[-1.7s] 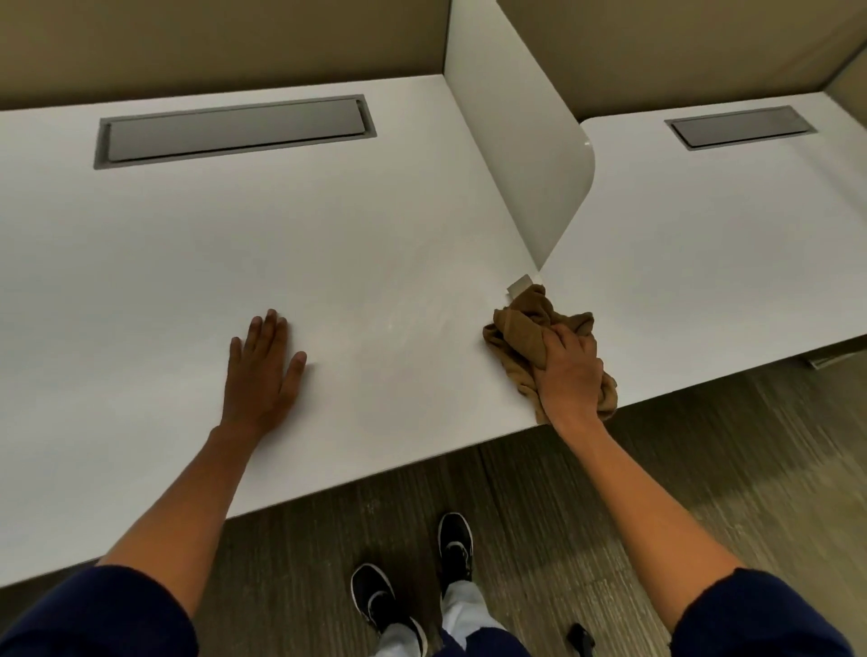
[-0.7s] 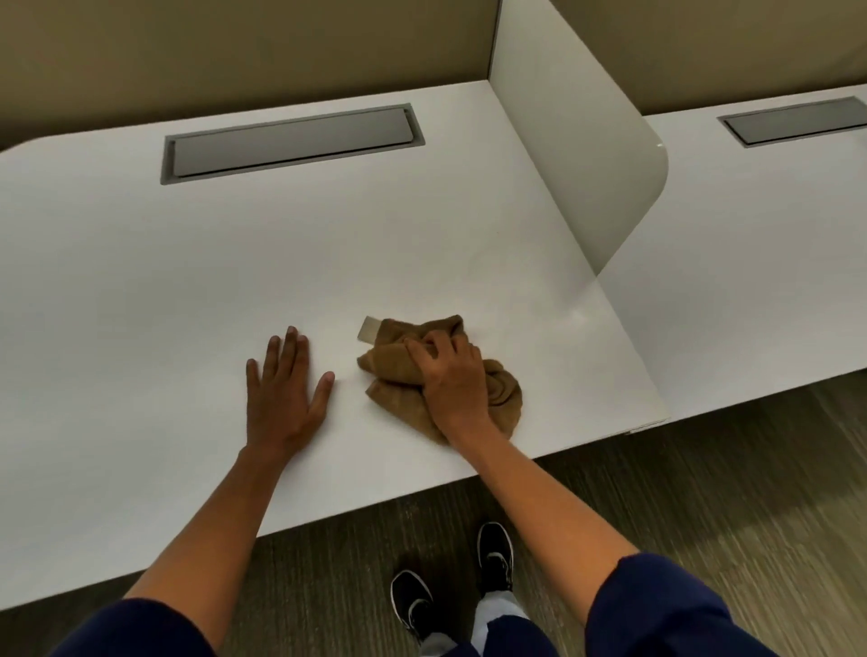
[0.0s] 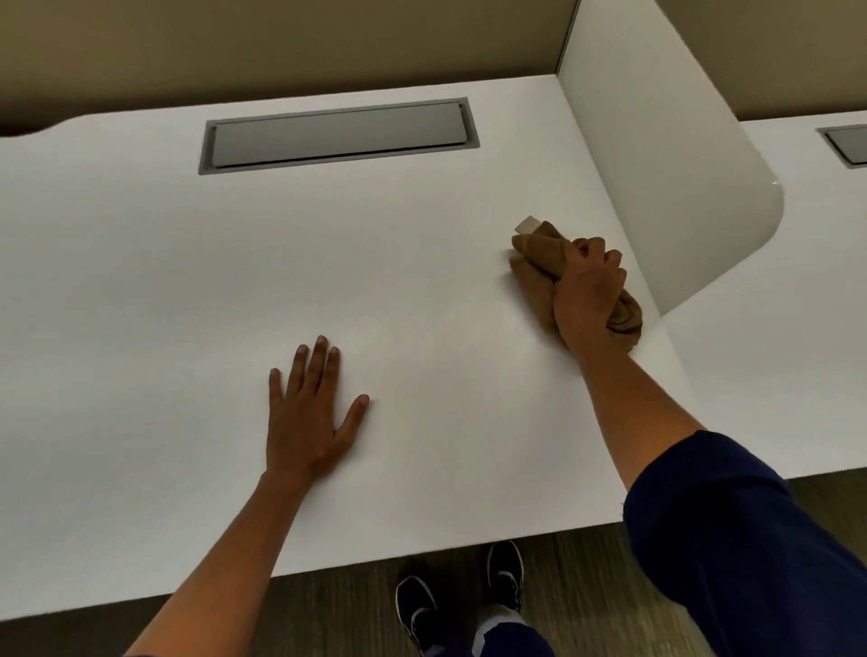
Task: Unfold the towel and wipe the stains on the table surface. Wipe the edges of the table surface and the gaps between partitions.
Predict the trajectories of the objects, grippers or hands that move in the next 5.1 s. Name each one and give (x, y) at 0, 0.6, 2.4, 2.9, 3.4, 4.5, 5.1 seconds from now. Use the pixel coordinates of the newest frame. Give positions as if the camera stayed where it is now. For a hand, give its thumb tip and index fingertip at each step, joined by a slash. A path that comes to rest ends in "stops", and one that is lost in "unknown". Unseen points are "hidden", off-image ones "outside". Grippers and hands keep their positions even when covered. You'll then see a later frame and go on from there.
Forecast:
brown towel: (566, 284) (554, 292) hidden hidden (577, 545) (583, 536) (604, 524)
left hand: (359, 397)/(330, 351) (353, 395)/(330, 352) (498, 446)/(478, 385) (524, 458)/(499, 397) (531, 461)/(512, 403) (533, 460)/(516, 404) (523, 457)/(513, 404)
right hand: (577, 266)/(570, 256) (541, 270)/(542, 270) unknown

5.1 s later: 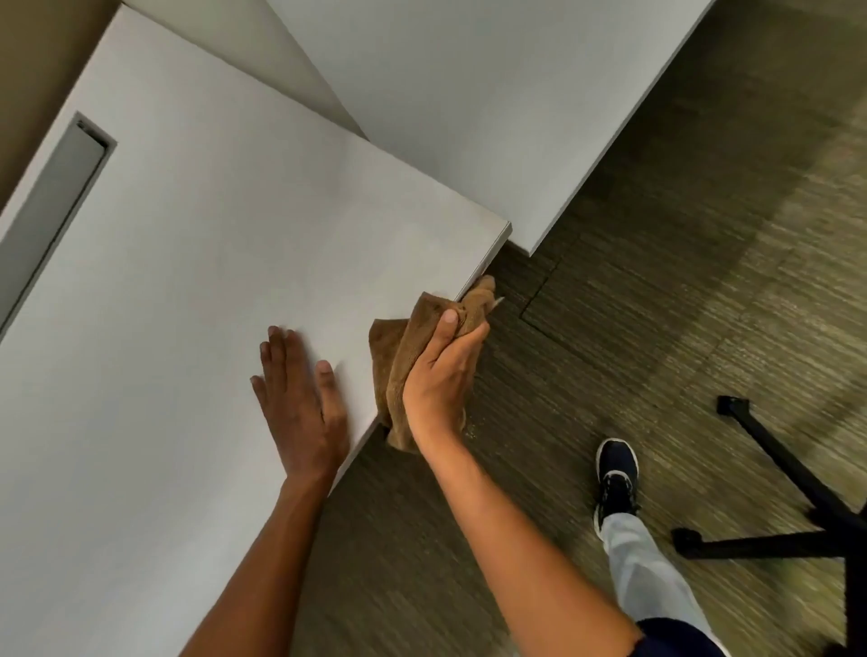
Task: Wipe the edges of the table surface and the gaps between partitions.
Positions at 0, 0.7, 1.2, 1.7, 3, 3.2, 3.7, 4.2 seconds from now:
brown towel: (420, 355) (382, 418) (437, 334) (424, 361) (460, 305) (463, 290) (473, 277) (431, 354)
right hand: (452, 315)/(467, 301) (392, 390)/(423, 361) (465, 288)/(497, 269) (446, 316)/(476, 293) (494, 244)/(497, 239) (493, 245)/(500, 231) (512, 221)/(515, 207) (433, 331)/(441, 316)

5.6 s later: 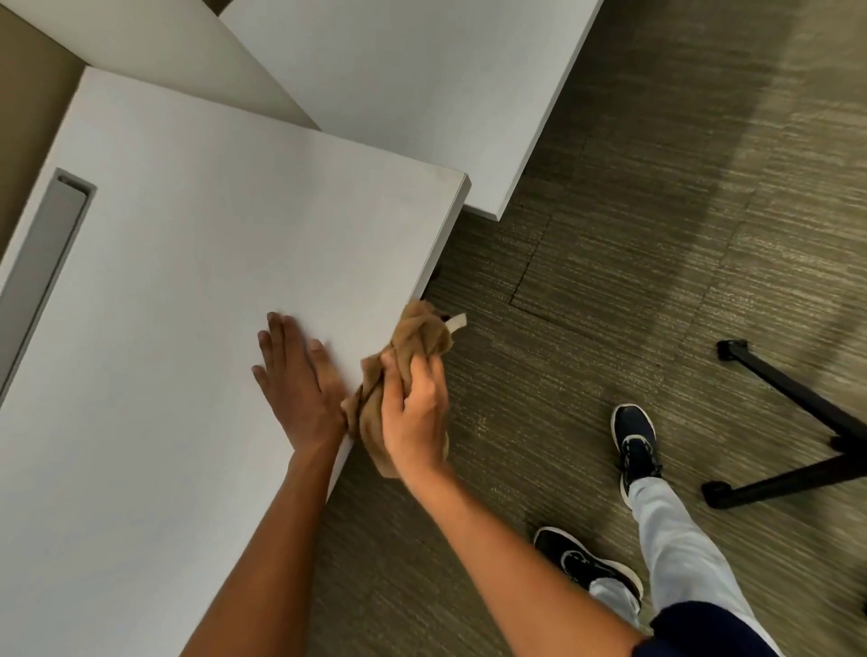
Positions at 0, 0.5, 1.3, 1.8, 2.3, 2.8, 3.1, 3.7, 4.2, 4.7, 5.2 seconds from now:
brown towel: (398, 382) (443, 261) (441, 261) (468, 241) (488, 225) (527, 192) (530, 168) (500, 182) (461, 174) (391, 155) (482, 159)
left hand: (306, 345)/(277, 319) (309, 343)/(277, 318) (311, 342)/(275, 315) (312, 343)/(279, 321) (324, 308)/(273, 292) (379, 189)/(323, 191) (382, 190)/(327, 197) stops
right hand: (388, 356)/(398, 333) (449, 229)/(446, 224) (444, 227)/(451, 220) (461, 192)/(462, 179) (464, 182)/(455, 182) (496, 151)/(480, 167) (499, 140)/(486, 148) (474, 158)/(466, 188) (432, 148)/(420, 172) (348, 126)/(352, 152) (445, 152)/(435, 158)

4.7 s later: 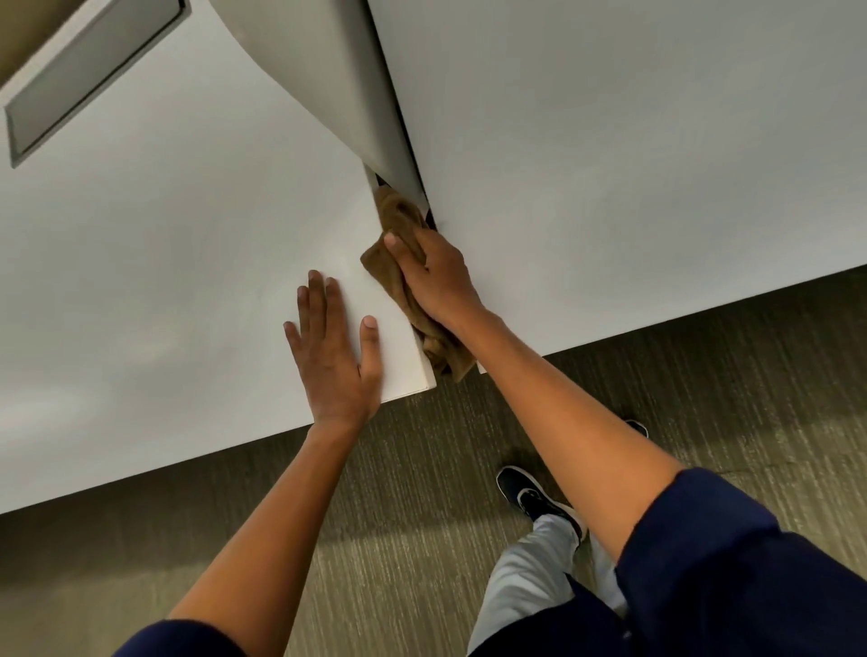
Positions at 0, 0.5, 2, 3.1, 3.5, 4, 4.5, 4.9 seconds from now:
brown towel: (413, 282) (447, 393) (437, 388) (422, 348) (407, 291) (414, 296) (431, 399) (410, 292)
right hand: (391, 232)/(387, 243) (425, 360)/(416, 352) (430, 350)/(421, 351) (401, 315)/(398, 303) (382, 244)/(388, 232) (384, 238)/(382, 250) (414, 356)/(413, 347) (376, 235)/(380, 234)

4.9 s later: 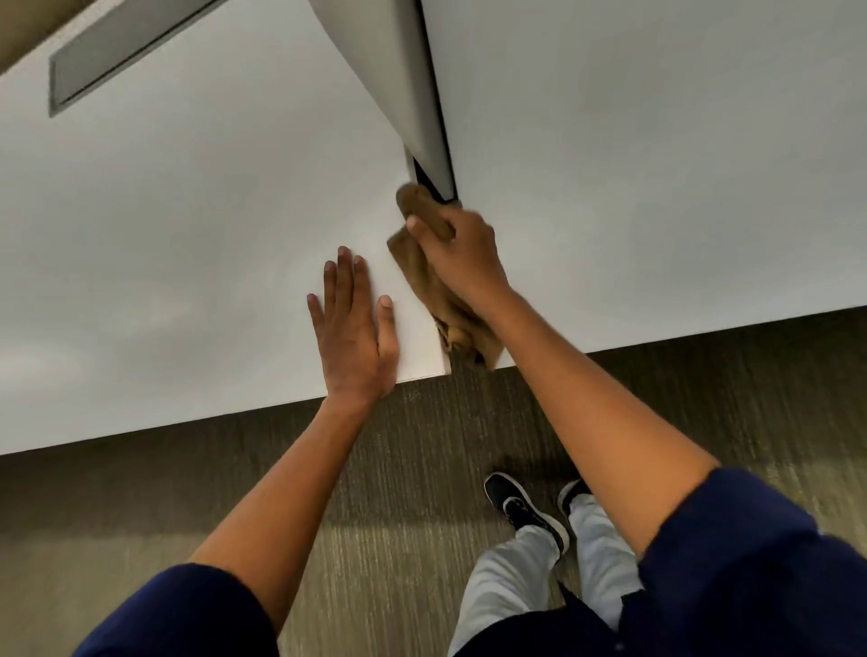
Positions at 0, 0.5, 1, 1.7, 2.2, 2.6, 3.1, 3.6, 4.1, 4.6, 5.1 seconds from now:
brown towel: (436, 278) (441, 298) (459, 426) (449, 413) (438, 274) (446, 312) (428, 415) (395, 406) (388, 398) (330, 413) (381, 402)
left hand: (380, 300)/(351, 258) (380, 299)/(352, 257) (379, 301)/(352, 257) (379, 301)/(353, 258) (379, 300)/(353, 259) (380, 300)/(354, 258) (378, 301)/(351, 256) (233, 336)/(214, 293) (234, 356)/(214, 309) stops
right hand: (412, 217)/(414, 218) (419, 238)/(416, 243) (444, 379)/(439, 372) (442, 371)/(444, 347) (410, 200)/(415, 195) (423, 246)/(419, 244) (436, 368)/(446, 356) (416, 375)/(434, 363) (409, 374)/(430, 365) (341, 390)/(365, 379) (405, 374)/(412, 368)

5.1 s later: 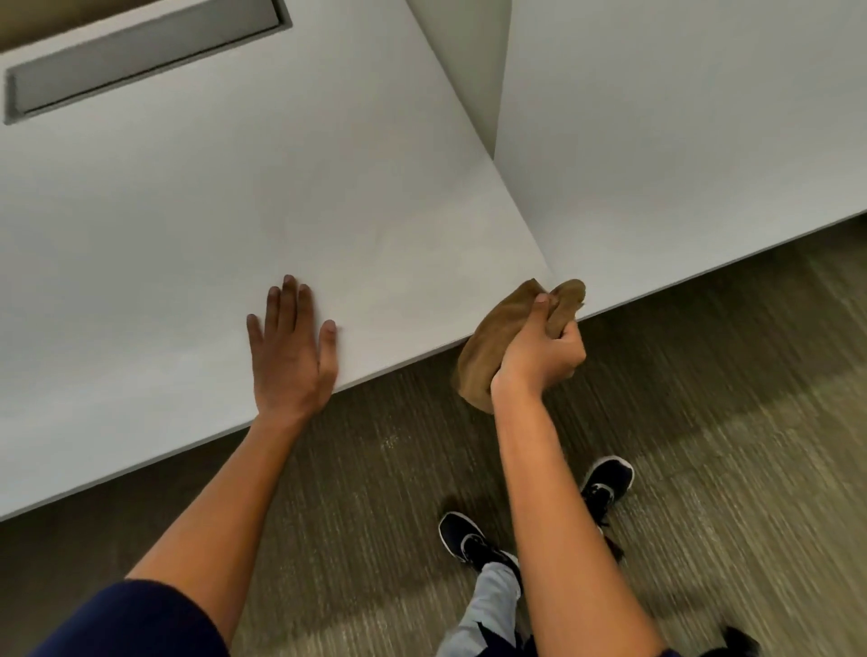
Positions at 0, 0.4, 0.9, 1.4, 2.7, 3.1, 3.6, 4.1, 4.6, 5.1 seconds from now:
brown towel: (511, 336) (421, 371) (361, 429) (470, 416) (359, 445) (368, 461) (489, 249) (422, 235) (380, 136) (362, 120)
left hand: (328, 324)/(298, 286) (324, 323)/(298, 286) (317, 324)/(288, 285) (267, 354)/(234, 319) (234, 374)/(203, 345) (225, 394)/(190, 359) (200, 372)/(160, 343) (177, 328)/(145, 309) (172, 312)/(137, 290) (169, 310)/(136, 288)
right hand: (542, 296)/(541, 294) (448, 336)/(457, 332) (377, 371)/(374, 373) (481, 346)/(486, 335) (326, 452)/(318, 392) (380, 392)/(372, 387) (478, 212)/(530, 165) (414, 242)/(417, 190) (369, 128)/(380, 93) (346, 108)/(347, 83)

